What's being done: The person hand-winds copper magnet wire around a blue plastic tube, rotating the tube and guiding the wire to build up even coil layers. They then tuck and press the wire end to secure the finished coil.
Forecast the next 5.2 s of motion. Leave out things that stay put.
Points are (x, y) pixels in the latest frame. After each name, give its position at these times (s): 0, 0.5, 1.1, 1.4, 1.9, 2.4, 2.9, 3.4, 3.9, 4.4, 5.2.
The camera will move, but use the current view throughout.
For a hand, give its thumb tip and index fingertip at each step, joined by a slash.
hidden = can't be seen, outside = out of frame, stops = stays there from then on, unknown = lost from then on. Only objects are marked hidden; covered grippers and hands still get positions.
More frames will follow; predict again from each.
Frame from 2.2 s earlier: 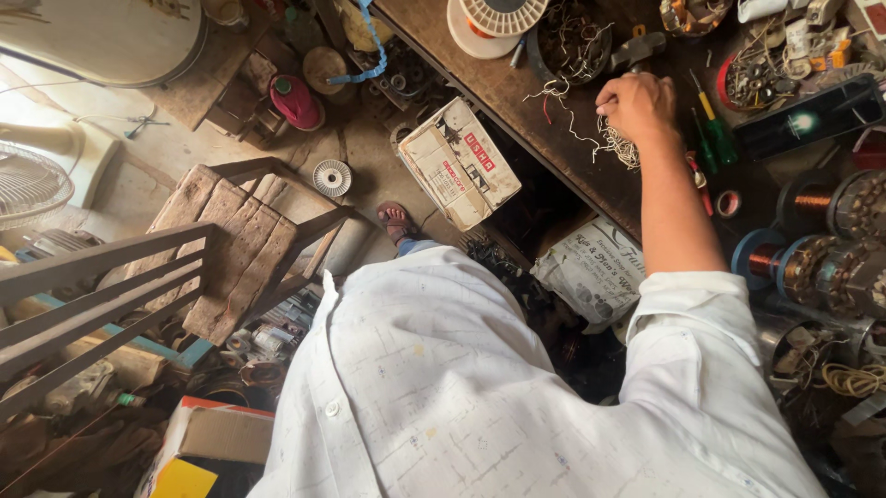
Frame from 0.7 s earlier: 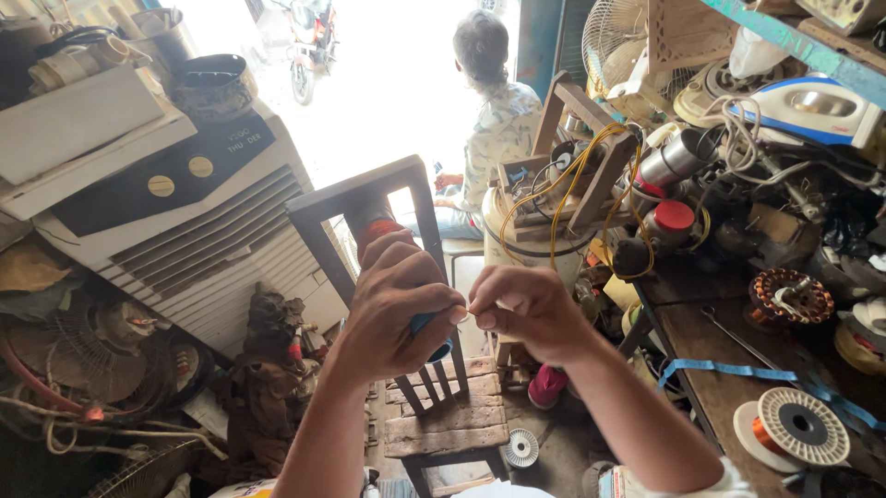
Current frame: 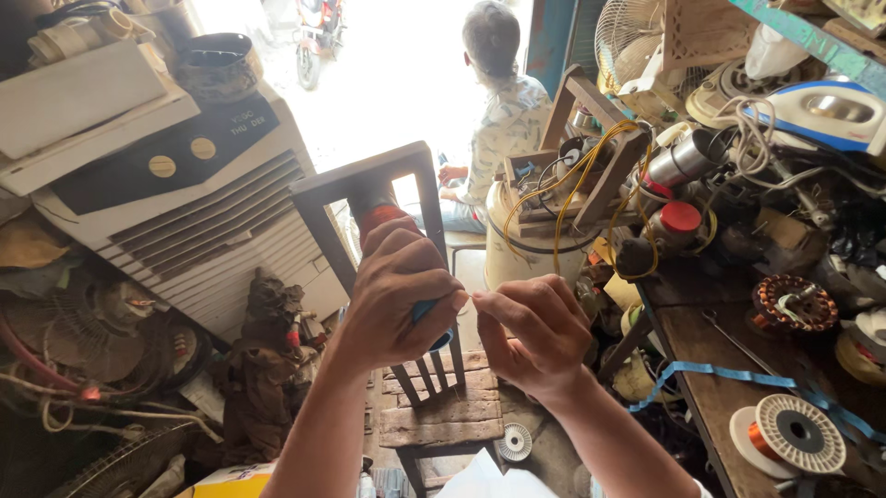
winding frame with blue tubes and copper coils: (385, 224) (382, 226) (385, 230) (383, 232) (379, 234) (382, 241) (417, 280) (423, 281) (400, 274) (376, 252) (353, 263)
short thin piece of tie wire: (471, 295) (461, 310) (471, 307) (469, 311) (477, 318) (472, 329) (443, 331) (417, 342) (395, 322) hidden hidden
left hand: (465, 298)/(455, 299) (479, 330)/(448, 305) (470, 312)/(458, 307) (464, 313)/(457, 307) (454, 321)/(451, 320) (455, 333)/(449, 327) (453, 362)/(421, 330) (462, 368)/(420, 342) (431, 392)/(405, 329) (394, 362)/(408, 329) (366, 356)/(368, 333)
right hand: (478, 297)/(479, 296) (470, 299)/(478, 290) (477, 313)/(481, 305) (474, 311)/(482, 305) (486, 328)/(500, 321) (491, 335)/(501, 324) (460, 334)/(475, 330) (426, 345)/(434, 336) (393, 325)/(391, 313) (391, 322)/(386, 311) (376, 309)/(373, 306)

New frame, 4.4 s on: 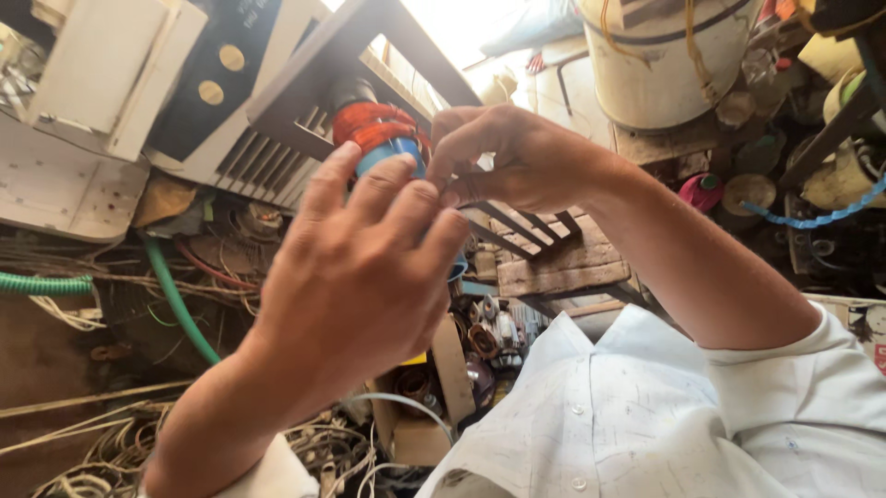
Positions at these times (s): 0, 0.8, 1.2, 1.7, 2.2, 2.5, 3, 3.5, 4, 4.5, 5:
winding frame with blue tubes and copper coils: (381, 142) (381, 152) (383, 155) (394, 169) (400, 148) (395, 145) (398, 140) (401, 159) (411, 163) (403, 161) (399, 165)
left hand: (435, 259)/(442, 222) (425, 246)/(419, 224) (427, 253)/(415, 231) (452, 261)/(450, 237) (454, 238)/(457, 225) (436, 239)/(443, 242) (457, 227)/(480, 209) (467, 253)/(488, 227) (471, 267)/(493, 234) (479, 264)/(497, 213) (478, 273)/(502, 198)
right hand: (440, 207)/(435, 195) (429, 193)/(428, 188) (425, 197)/(422, 192) (456, 221)/(462, 209) (478, 245)/(478, 236) (474, 254)/(482, 235) (476, 246)/(484, 235) (497, 252)/(488, 243) (492, 267)/(502, 241) (497, 255)/(511, 239) (503, 259)/(504, 239)

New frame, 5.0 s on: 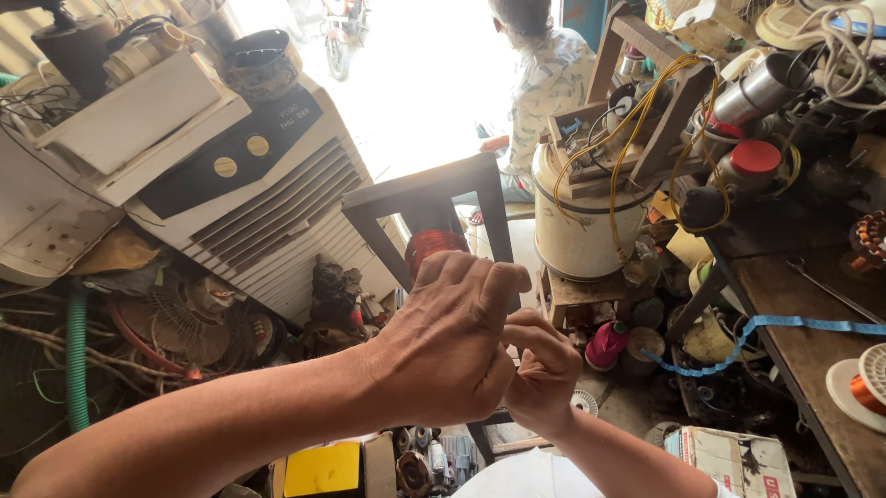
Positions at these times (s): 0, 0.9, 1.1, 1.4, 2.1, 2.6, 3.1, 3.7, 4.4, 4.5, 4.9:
winding frame with blue tubes and copper coils: (436, 245) (431, 246) (433, 249) (439, 334) (504, 208) (474, 136) (485, 161) (444, 258) (478, 385) (480, 407) (484, 384)
left hand: (486, 350)/(515, 286) (487, 367)/(516, 284) (489, 403)/(514, 302) (440, 411)/(464, 320) (540, 174)/(501, 185) (505, 154)/(463, 103) (381, 347)/(390, 326) (396, 348)/(394, 317) (463, 445)/(474, 400) (459, 454)/(473, 409) (354, 410)/(381, 339)
right hand: (486, 353)/(492, 332) (484, 361)/(476, 341) (480, 381)/(486, 352) (423, 439)/(442, 429) (540, 219)/(550, 190) (527, 83)/(509, 88) (530, 72)/(508, 91) (453, 167)/(434, 187) (468, 294)/(462, 317) (470, 310)/(465, 332) (555, 302)/(555, 261)

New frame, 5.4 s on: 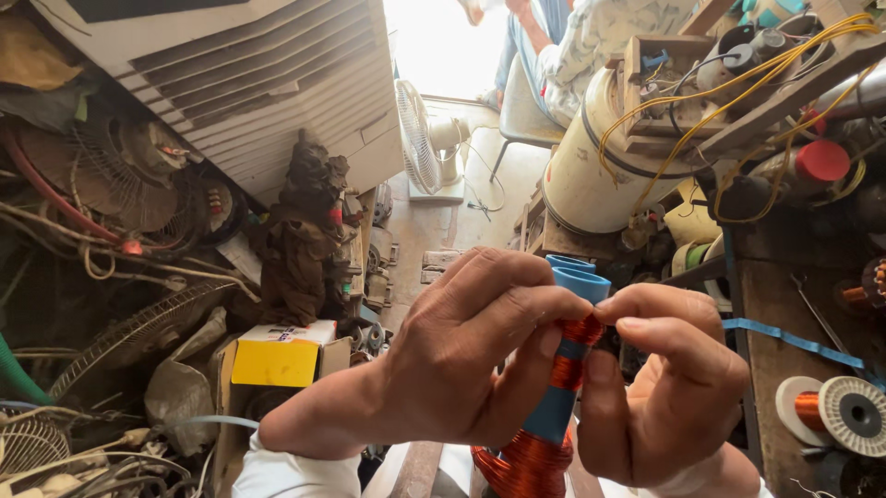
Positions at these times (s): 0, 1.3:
winding frame with blue tubes and copper coils: (551, 408) (515, 381)
left hand: (545, 331)/(570, 308) (472, 305)/(490, 265)
right hand: (595, 345)/(652, 324) (581, 316)/(583, 297)

